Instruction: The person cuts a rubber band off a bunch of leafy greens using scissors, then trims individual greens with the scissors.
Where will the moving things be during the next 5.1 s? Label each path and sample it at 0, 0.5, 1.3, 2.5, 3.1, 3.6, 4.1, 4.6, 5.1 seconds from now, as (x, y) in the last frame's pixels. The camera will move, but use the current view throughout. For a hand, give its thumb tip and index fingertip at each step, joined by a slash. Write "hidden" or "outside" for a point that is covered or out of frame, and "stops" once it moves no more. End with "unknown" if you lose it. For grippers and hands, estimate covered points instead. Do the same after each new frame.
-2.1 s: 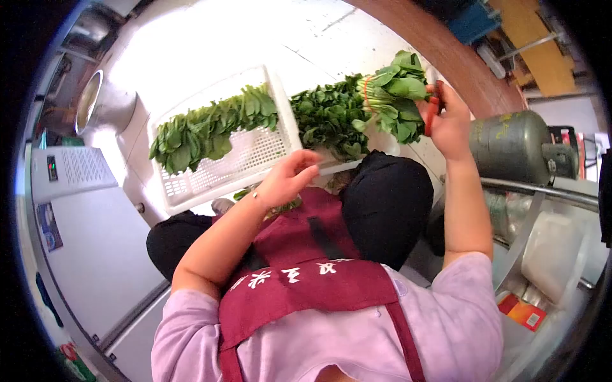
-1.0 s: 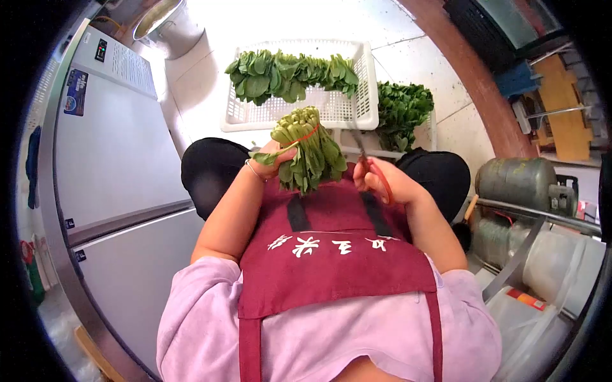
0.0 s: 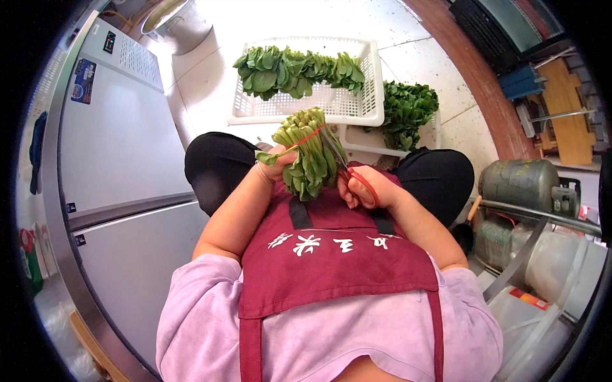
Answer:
red-handled scissors: (347, 169) (373, 163) (371, 117) (375, 82) (378, 88) (376, 95) (373, 97) (373, 99) (370, 104)
bunch of leafy greens: (307, 152) (312, 156) (297, 134) (274, 102) (278, 94) stops
left hand: (300, 154)/(318, 139) (300, 164)/(316, 145) (276, 134)/(299, 120) (275, 96)/(275, 92) (311, 125)/(309, 120) (270, 99)/(268, 98) (284, 104)/(284, 98) (279, 101)/(278, 90) (256, 69)/(273, 67)
right hand: (348, 182)/(347, 196) (384, 176)/(367, 182) (364, 123)/(358, 133) (365, 89)/(365, 97) (370, 93)/(367, 99) (368, 103)/(369, 108) (365, 103)/(367, 108) (368, 104)/(369, 109) (361, 108)/(361, 115)

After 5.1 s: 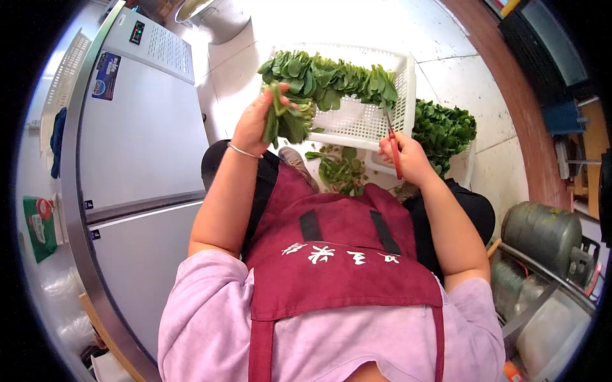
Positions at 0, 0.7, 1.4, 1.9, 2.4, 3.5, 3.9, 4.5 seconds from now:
red-handled scissors: (392, 137) (367, 173) (355, 188) (352, 190) (368, 166) (373, 158) (365, 158) (367, 161)
single leafy green: (281, 115) (337, 162) (322, 181) (319, 184) (316, 139) hidden hidden hidden
left hand: (265, 90)/(286, 86) (342, 150)/(344, 152) (332, 167)/(327, 177) (329, 171)/(326, 183) (329, 127)/(328, 135) (304, 97)/(302, 94) (296, 108)/(294, 103) (286, 90)/(283, 88)
right hand: (379, 141)/(380, 147) (358, 190)/(365, 186) (344, 199)/(361, 206) (343, 200)/(361, 207) (356, 182)/(372, 182) (361, 170)/(374, 168) (355, 170)/(367, 171) (358, 171)/(371, 172)

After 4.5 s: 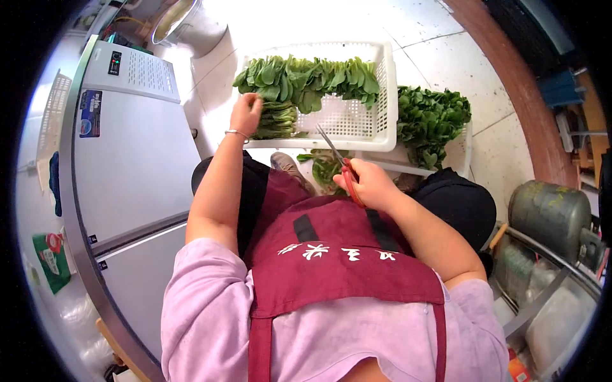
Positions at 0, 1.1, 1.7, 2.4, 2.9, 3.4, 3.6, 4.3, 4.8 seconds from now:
red-handled scissors: (344, 166) (344, 170) (342, 179) (336, 193) (344, 175) (348, 165) (347, 167) (340, 169) (340, 170)
single leafy green: hidden (307, 156) (307, 157) (307, 178) (286, 136) (326, 81) hidden hidden hidden
left hand: (260, 100)/(258, 98) (307, 140)/(317, 133) (314, 152)/(308, 142) (312, 177)/(307, 178) (301, 121)/(300, 127) (337, 64)/(327, 63) (320, 62)/(320, 60) (281, 125)/(281, 116) (276, 126)/(275, 119)
right hand: (335, 179)/(351, 177) (334, 182)/(343, 188) (332, 187)/(345, 200) (326, 200)/(349, 214) (334, 191)/(352, 193) (337, 175)/(354, 176) (338, 177)/(353, 176) (331, 182)/(346, 181) (332, 183)/(346, 181)

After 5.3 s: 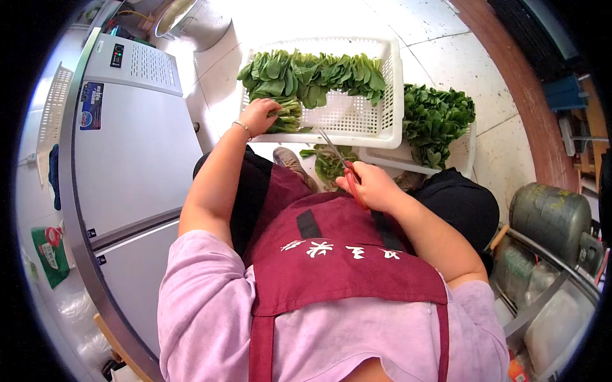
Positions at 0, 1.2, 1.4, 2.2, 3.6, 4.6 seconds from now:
red-handled scissors: (346, 167) (347, 180) (345, 180) (354, 165) (351, 164) (379, 139)
single leafy green: hidden (324, 161) (321, 162) (320, 96) hidden hidden
left hand: (276, 117)/(279, 108) (324, 154)/(327, 162) (323, 158)/(326, 166) (330, 79)/(334, 87) (282, 116)/(282, 105) (304, 106)/(326, 108)
right hand: (339, 181)/(352, 179) (334, 190)/(353, 198) (333, 186)/(350, 204) (342, 178)/(352, 178) (340, 176)/(351, 174) (359, 150)/(359, 150)

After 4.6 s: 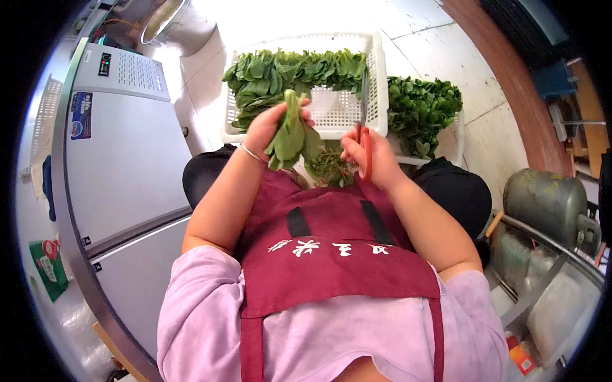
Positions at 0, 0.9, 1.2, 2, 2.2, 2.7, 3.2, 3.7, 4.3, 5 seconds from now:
red-handled scissors: (362, 129) (364, 130) (359, 133) (329, 176) (328, 177) (330, 177) (331, 172) (346, 151) (347, 155) (335, 157)
single leafy green: (290, 132) (326, 171) (317, 141) (308, 156) (307, 156) (309, 160) (284, 147) (330, 55) hidden hidden
left hand: (286, 101)/(308, 102) (342, 158)/(346, 160) (327, 143)/(319, 136) (307, 164)/(302, 154) (304, 162)/(301, 156) (306, 164)/(305, 160) (298, 141)/(293, 137) (341, 50)/(325, 50) (294, 55)/(292, 61) (258, 101)/(259, 100)
right hand: (343, 141)/(343, 141) (347, 142)/(350, 143) (343, 143)/(349, 147) (320, 175)/(329, 201) (320, 177)/(330, 203) (321, 175)/(332, 202) (321, 188)/(339, 193) (333, 160)/(342, 162) (333, 161)/(343, 164) (325, 167)/(336, 166)

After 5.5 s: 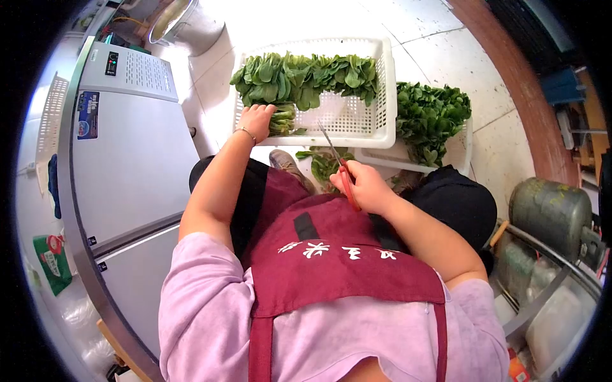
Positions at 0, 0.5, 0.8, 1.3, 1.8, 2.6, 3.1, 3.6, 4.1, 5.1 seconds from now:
red-handled scissors: (342, 169) (341, 168) (344, 168) (337, 183) (340, 181) (334, 189) (336, 189) (342, 179) (344, 167) (335, 171)
single leafy green: hidden (276, 111) (271, 128) (302, 164) (311, 159) (306, 168) (303, 176) (287, 167) (315, 67) hidden
left hand: (265, 122)/(271, 112) (272, 120)/(272, 110) (270, 117)/(284, 112) (304, 162)/(314, 160) (309, 158)/(317, 153) (310, 174)/(300, 172) (316, 176)/(308, 180) (303, 153)/(299, 164) (327, 48)/(312, 58) (274, 121)/(276, 112)
right hand: (333, 179)/(344, 178) (330, 180)/(344, 178) (329, 179)/(341, 179) (325, 194)/(338, 201) (327, 195)/(344, 196) (324, 197)/(345, 212) (325, 195)/(346, 213) (328, 195)/(350, 202) (333, 179)/(346, 179) (324, 183)/(338, 180)

